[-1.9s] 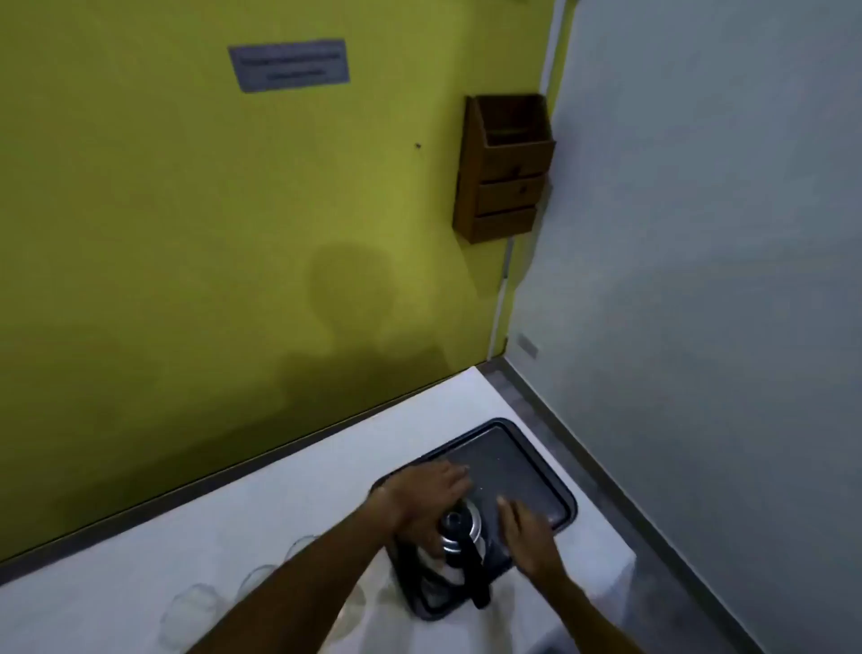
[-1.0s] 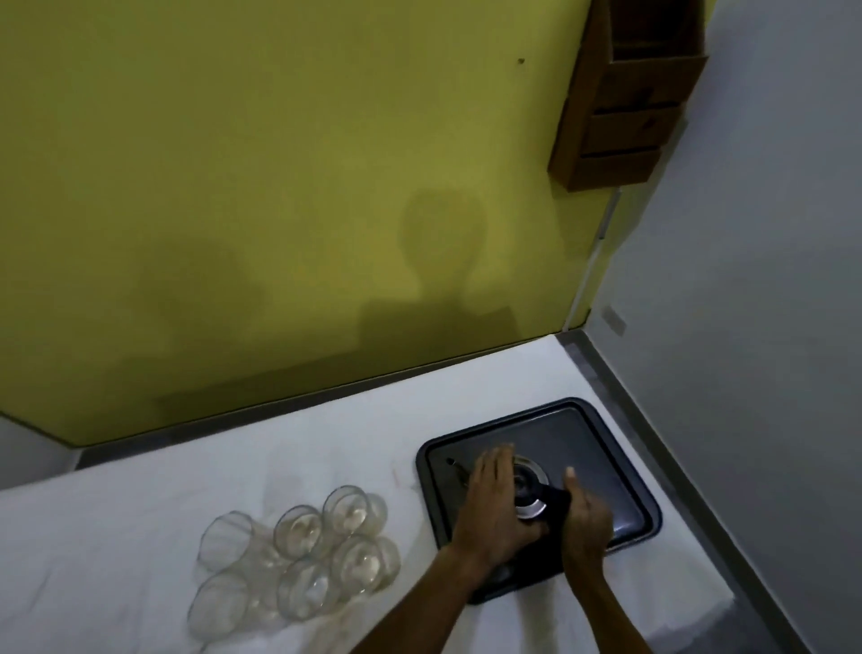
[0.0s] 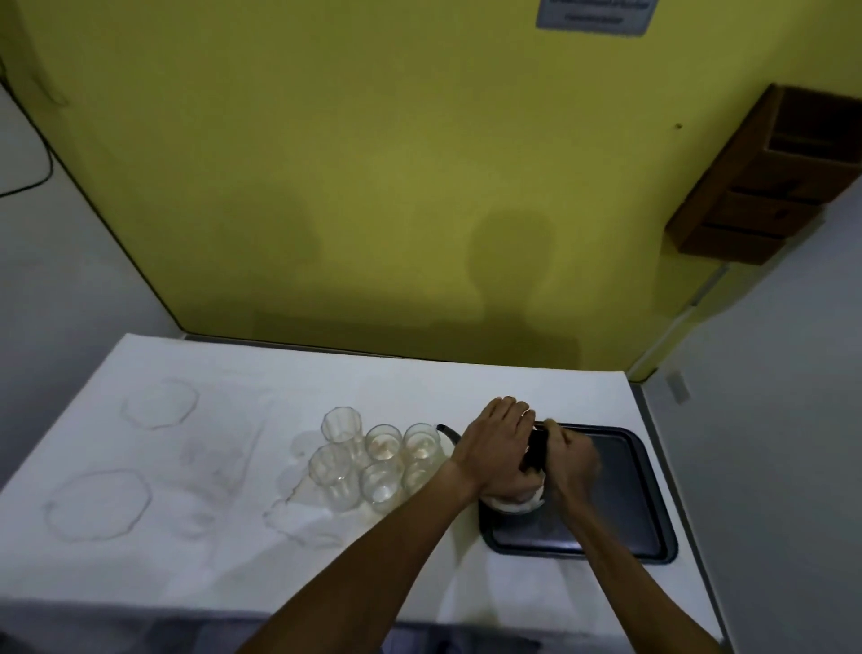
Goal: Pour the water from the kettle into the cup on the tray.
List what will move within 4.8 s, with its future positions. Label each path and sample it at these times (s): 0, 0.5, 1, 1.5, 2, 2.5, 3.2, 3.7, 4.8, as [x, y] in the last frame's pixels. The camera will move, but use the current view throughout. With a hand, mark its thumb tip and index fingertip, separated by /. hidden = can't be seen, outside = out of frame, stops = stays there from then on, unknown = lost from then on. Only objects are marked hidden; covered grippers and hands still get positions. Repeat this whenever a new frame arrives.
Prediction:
left hand: [536, 469]/[526, 422] [545, 456]/[529, 422] [545, 459]/[533, 422] [544, 456]/[533, 419] [546, 460]/[536, 417] [549, 460]/[540, 416] stops
right hand: [550, 420]/[539, 440] [557, 413]/[548, 436] [557, 415]/[547, 439] [558, 414]/[548, 441] [558, 414]/[553, 443] [561, 413]/[561, 449] [563, 412]/[559, 445] stops

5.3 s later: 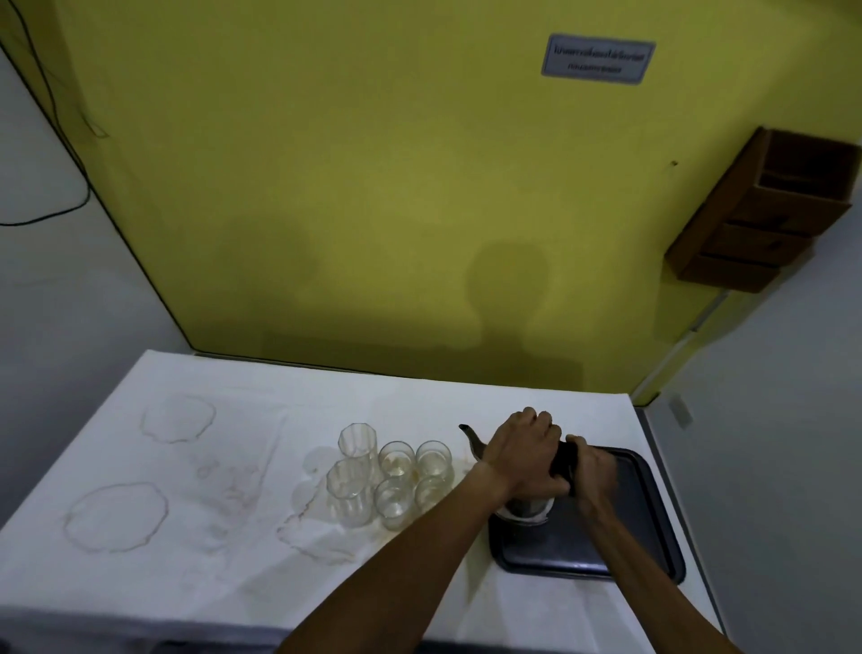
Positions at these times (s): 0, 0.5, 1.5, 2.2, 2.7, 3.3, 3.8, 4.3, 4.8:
steel kettle with black handle: [527, 480] [503, 475] [491, 474] [492, 474] [496, 474] stops
left hand: [563, 476]/[545, 443] [532, 449]/[516, 429] [512, 447]/[499, 423] stops
right hand: [569, 440]/[566, 465] [540, 422]/[532, 448] [518, 413]/[512, 443] [519, 413]/[511, 446] [523, 412]/[514, 442] [524, 413]/[515, 439] stops

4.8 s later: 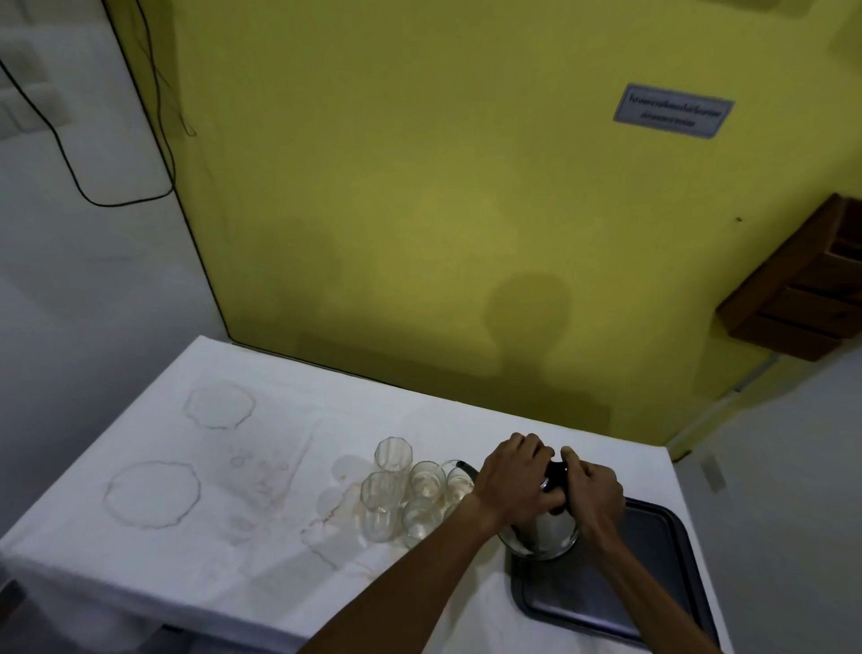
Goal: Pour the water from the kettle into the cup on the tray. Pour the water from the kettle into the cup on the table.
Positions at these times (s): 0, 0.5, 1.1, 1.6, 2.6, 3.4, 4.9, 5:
steel kettle with black handle: [536, 508] [534, 509] [537, 510] [529, 520] [514, 585] [534, 547] [545, 538] [545, 536]
left hand: [559, 483]/[545, 455] [556, 483]/[543, 456] [560, 486]/[548, 460] [570, 509]/[548, 481] [548, 565]/[534, 534] [546, 525]/[540, 488] [551, 517]/[546, 488] [551, 515]/[547, 486]
right hand: [567, 447]/[554, 473] [566, 448]/[554, 473] [569, 450]/[556, 473] [574, 477]/[560, 499] [556, 526]/[554, 580] [561, 482]/[559, 528] [564, 471]/[566, 508] [564, 470]/[566, 507]

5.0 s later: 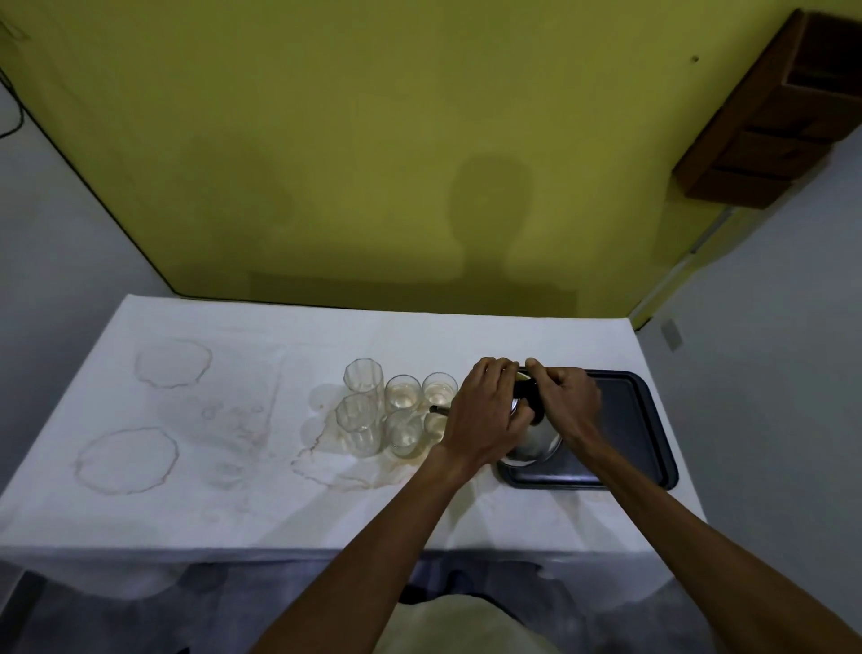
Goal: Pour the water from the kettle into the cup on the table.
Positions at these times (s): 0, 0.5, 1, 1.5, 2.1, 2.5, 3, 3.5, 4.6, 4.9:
steel kettle with black handle: [519, 419] [518, 416] [520, 413] [514, 424] [544, 422] [554, 426] [560, 428] stops
left hand: [522, 401]/[516, 375] [522, 398]/[512, 370] [523, 393]/[514, 368] [544, 403]/[528, 383] [555, 401]/[548, 373] [562, 409]/[552, 378] [566, 410]/[558, 382] [568, 409]/[563, 377] stops
right hand: [531, 357]/[537, 390] [529, 354]/[536, 391] [529, 352]/[538, 392] [546, 377]/[536, 398] [559, 363]/[552, 382] [566, 367]/[566, 396] [570, 371]/[576, 402] [577, 366]/[574, 392] stops

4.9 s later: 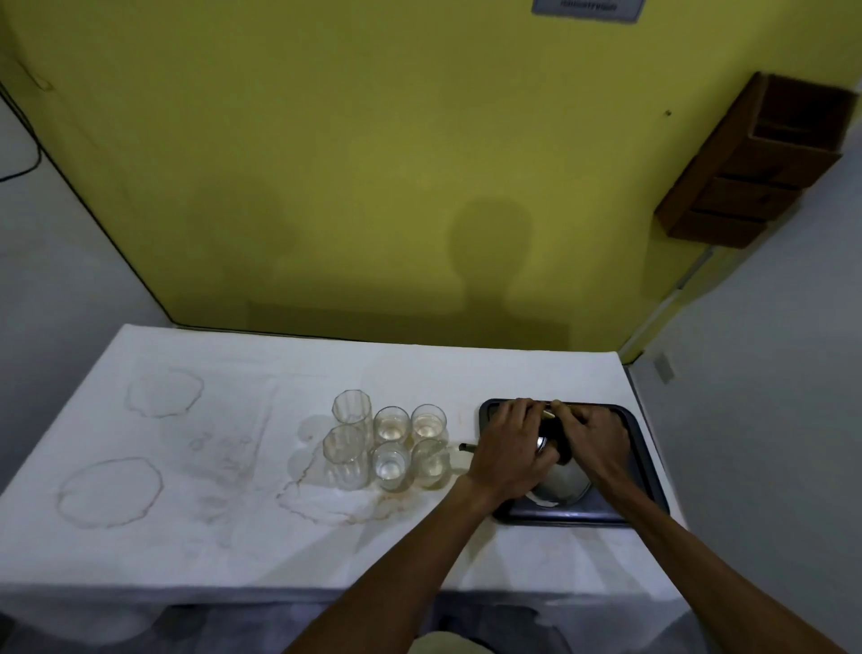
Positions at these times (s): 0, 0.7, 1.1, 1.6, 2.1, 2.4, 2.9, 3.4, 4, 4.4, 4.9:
steel kettle with black handle: [547, 460] [499, 425] [470, 392] [451, 397] [451, 391] [452, 386] [455, 383] [458, 381] [462, 379] stops
left hand: [551, 441]/[544, 408] [545, 405]/[528, 372] [500, 365]/[479, 332] [460, 362]/[443, 345] [458, 353]/[440, 342] [456, 348]/[438, 339] [453, 347]/[437, 338] [453, 342]/[437, 335] [455, 341]/[437, 334] [452, 338]/[436, 333] [450, 334]/[436, 330]
right hand: [558, 399]/[557, 429] [539, 372]/[532, 398] [494, 321]/[491, 358] [449, 320]/[461, 363] [444, 308]/[457, 355] [444, 304]/[456, 353] [441, 302]/[461, 350] [439, 301]/[462, 346] [441, 298]/[470, 340] [438, 295]/[470, 336] [436, 290]/[469, 330]

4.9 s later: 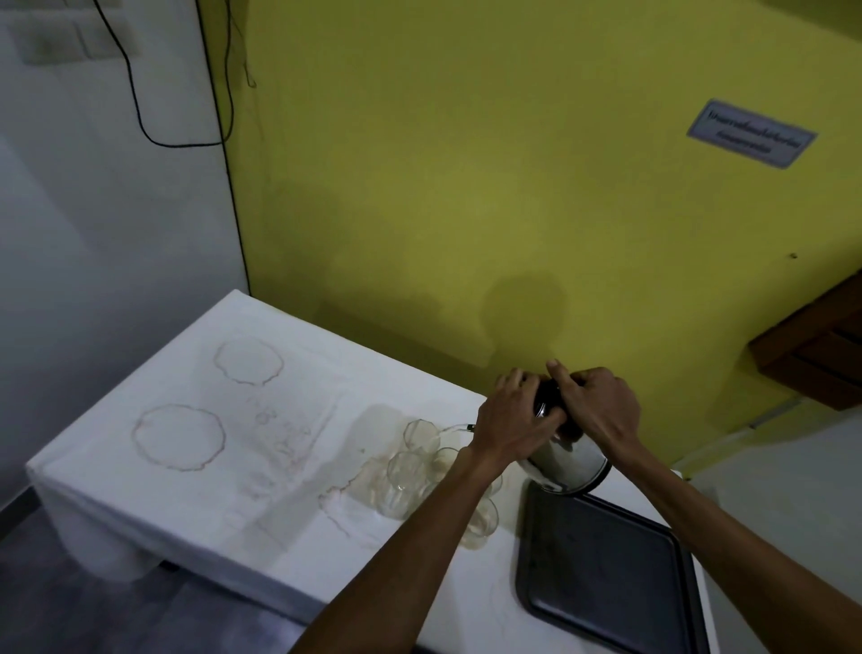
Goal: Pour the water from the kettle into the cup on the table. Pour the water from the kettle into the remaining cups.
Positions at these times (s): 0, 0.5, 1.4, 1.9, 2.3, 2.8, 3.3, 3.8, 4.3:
steel kettle with black handle: [556, 444] [554, 443] [535, 447] [537, 457] [530, 480] [528, 476] stops
left hand: [561, 404]/[541, 395] [556, 403]/[540, 392] [573, 422]/[555, 372] [564, 424]/[531, 365] [532, 449]/[495, 401] [527, 446]/[495, 401] [527, 443]/[494, 397] stops
right hand: [554, 358]/[571, 405] [551, 358]/[571, 406] [580, 377]/[565, 425] [559, 390]/[550, 424] [524, 408]/[542, 453] [517, 408]/[551, 451] stops

